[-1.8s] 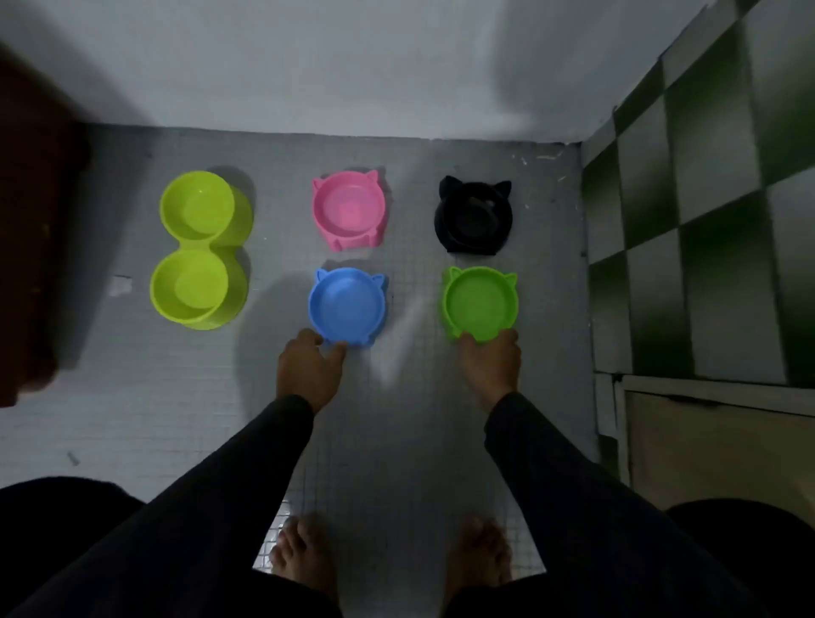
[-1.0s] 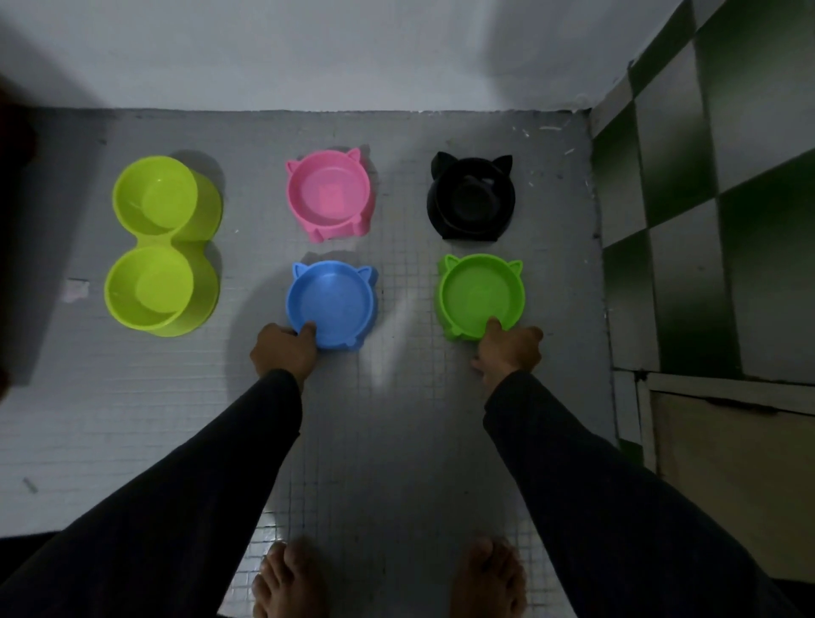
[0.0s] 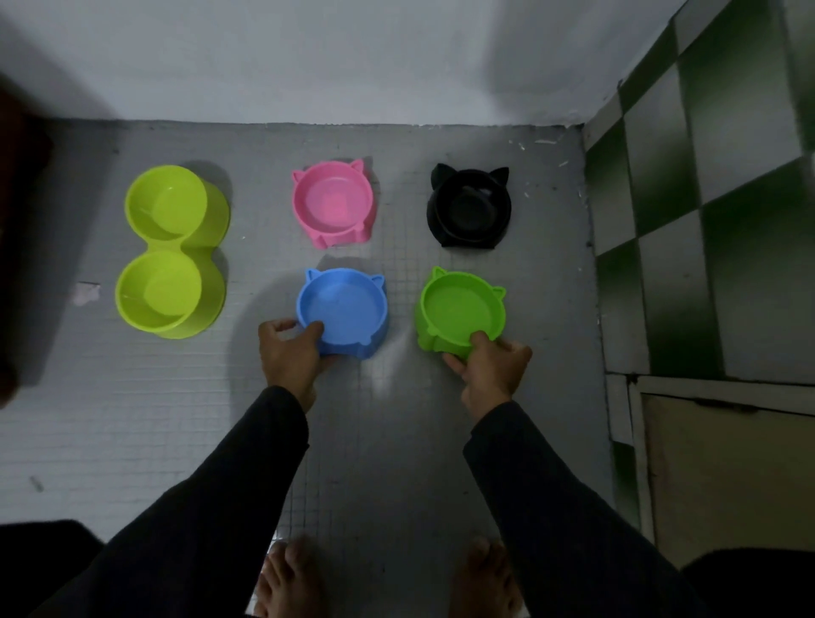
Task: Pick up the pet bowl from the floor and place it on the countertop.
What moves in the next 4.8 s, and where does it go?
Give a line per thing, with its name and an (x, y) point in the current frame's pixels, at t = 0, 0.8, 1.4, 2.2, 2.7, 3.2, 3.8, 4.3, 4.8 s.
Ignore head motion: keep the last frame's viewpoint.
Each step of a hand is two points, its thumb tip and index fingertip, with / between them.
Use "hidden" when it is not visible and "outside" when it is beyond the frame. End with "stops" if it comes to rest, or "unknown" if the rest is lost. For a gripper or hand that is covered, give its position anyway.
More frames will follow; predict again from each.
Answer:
blue cat-shaped pet bowl: (343, 310) (336, 288) hidden hidden hidden hidden hidden hidden hidden
left hand: (323, 323)/(298, 323) (308, 302)/(288, 282) unknown
right hand: (471, 337)/(492, 340) (477, 324)/(515, 297) unknown

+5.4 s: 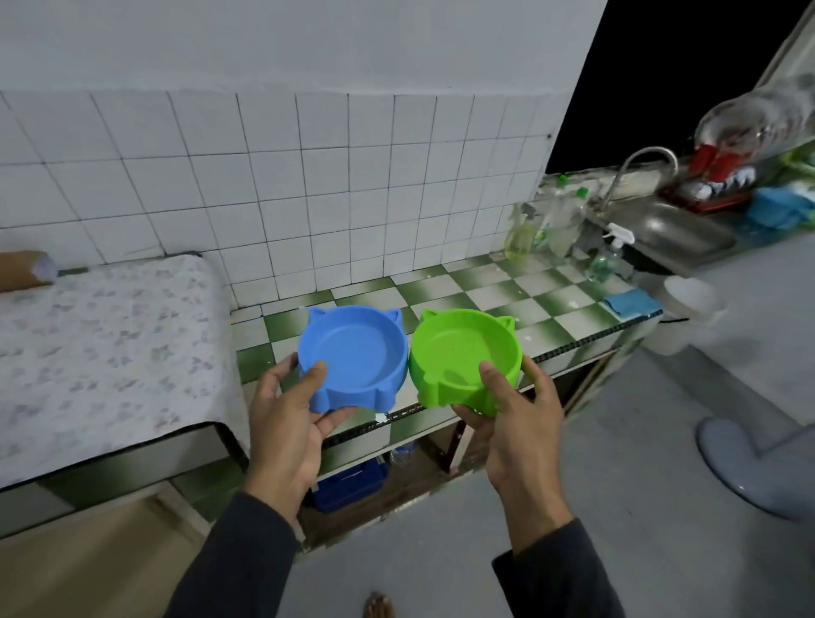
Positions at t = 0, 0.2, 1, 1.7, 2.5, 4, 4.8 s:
blue cat-shaped pet bowl: (353, 354) (374, 327) (414, 285) (422, 300) (410, 313) (401, 323) (403, 321)
green cat-shaped pet bowl: (465, 356) (473, 323) (487, 269) (480, 278) (459, 294) (446, 305) (446, 304)
left hand: (323, 366)/(304, 354) (351, 333)/(332, 323) (407, 283)/(388, 282) (419, 302)/(403, 306) (406, 313)/(391, 315) (394, 324)/(379, 325) (398, 324)/(383, 325)
right hand: (483, 364)/(514, 349) (488, 330)/(514, 319) (494, 275)/(509, 267) (489, 284)/(497, 274) (468, 298)/(474, 288) (463, 303)/(466, 310) (463, 309)/(465, 310)

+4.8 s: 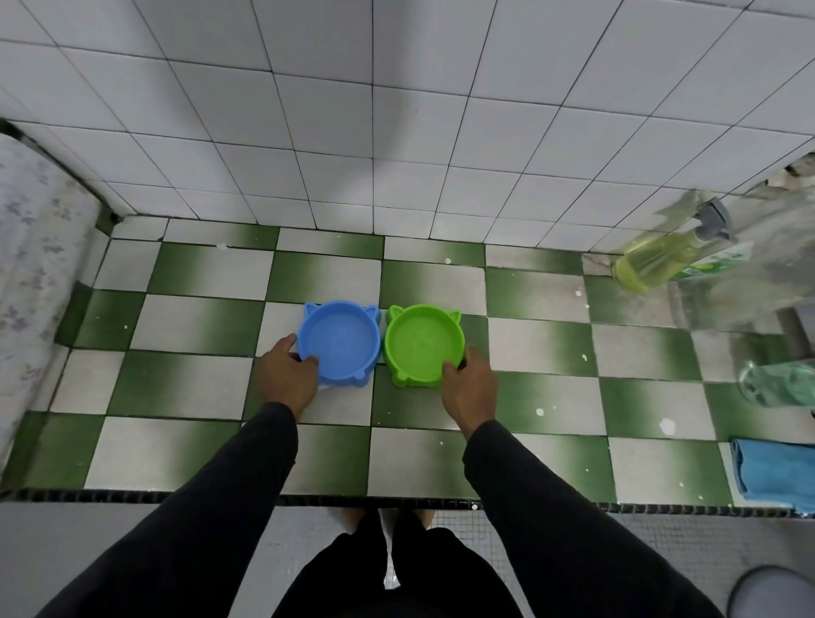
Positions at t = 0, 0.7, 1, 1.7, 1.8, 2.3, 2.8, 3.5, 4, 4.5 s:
left hand: (314, 356)/(299, 340) (329, 383)/(304, 352) (312, 378)/(281, 343) outside outside outside outside outside outside outside
right hand: (447, 365)/(452, 367) (438, 384)/(457, 360) (414, 368)/(427, 327) (122, 443)/(152, 390) (21, 483)/(50, 413) outside outside outside outside outside

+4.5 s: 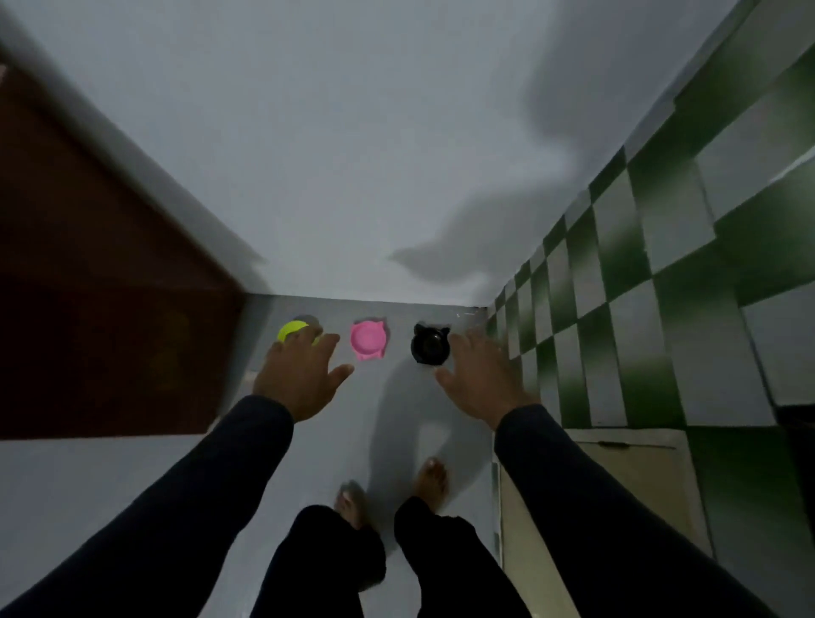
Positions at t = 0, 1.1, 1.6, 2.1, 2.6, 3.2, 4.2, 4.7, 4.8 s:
pink cat-shaped pet bowl: (368, 338) (368, 338) (368, 341) (366, 341) (368, 341) (370, 344) (364, 301) (364, 238) (365, 217)
black cat-shaped pet bowl: (430, 344) (430, 344) (431, 346) (428, 346) (422, 347) (413, 345) (431, 305) (467, 241) (480, 222)
left hand: (349, 369)/(333, 343) (363, 353)/(358, 359) (363, 354)/(362, 358) (361, 350)/(358, 357) (360, 349)/(354, 351) (365, 351)/(356, 342) (353, 310)/(337, 298) (347, 240)/(319, 224) (346, 215)/(316, 202)
right hand: (438, 368)/(451, 341) (425, 356)/(429, 367) (430, 357)/(434, 363) (431, 355)/(436, 361) (429, 355)/(437, 355) (416, 354)/(435, 344) (434, 322)/(462, 302) (474, 260)/(515, 234) (488, 239)/(534, 213)

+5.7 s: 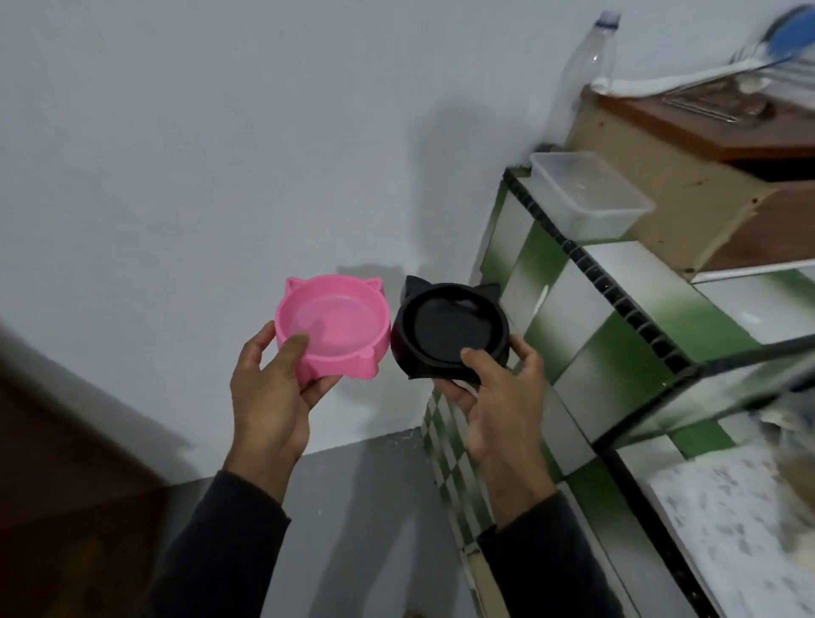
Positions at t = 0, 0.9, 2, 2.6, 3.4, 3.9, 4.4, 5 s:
pink cat-shaped pet bowl: (332, 325) (572, 577) hidden hidden hidden hidden hidden hidden
black cat-shaped pet bowl: (451, 330) outside hidden hidden hidden hidden hidden hidden
left hand: (307, 336)/(285, 320) (530, 603)/(506, 521) unknown
right hand: (460, 352)/(499, 330) outside unknown

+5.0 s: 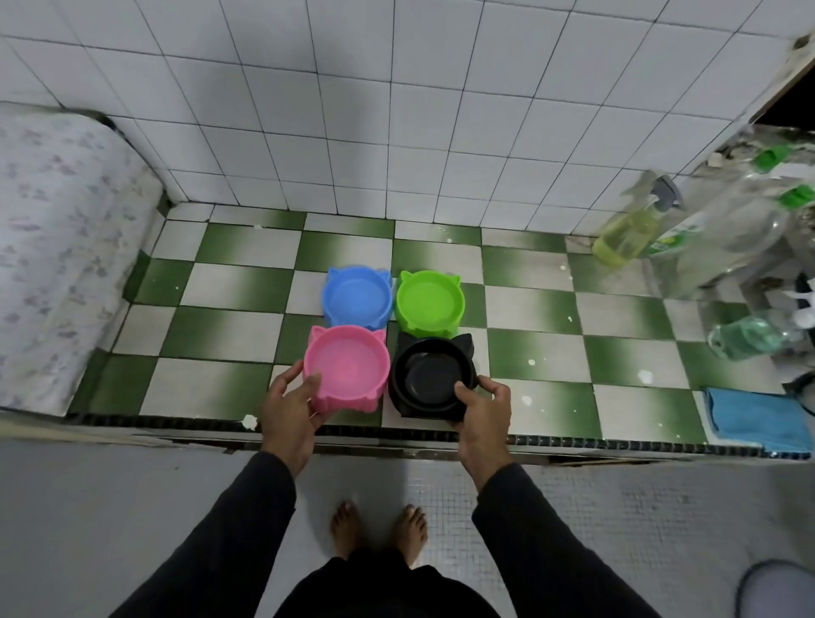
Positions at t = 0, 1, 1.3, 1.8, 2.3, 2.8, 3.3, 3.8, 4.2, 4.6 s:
left hand: (320, 375)/(309, 362) (324, 384)/(317, 368) (326, 389)/(321, 377) (341, 388)/(325, 366) (352, 381)/(336, 353) (295, 353)/(266, 323) (36, 385)/(1, 349) outside outside outside
right hand: (452, 388)/(472, 378) (464, 378)/(463, 382) (456, 389)/(463, 390) (446, 394)/(462, 374) (429, 383)/(445, 362) (370, 345)/(383, 314) (156, 332)/(175, 287) outside outside outside

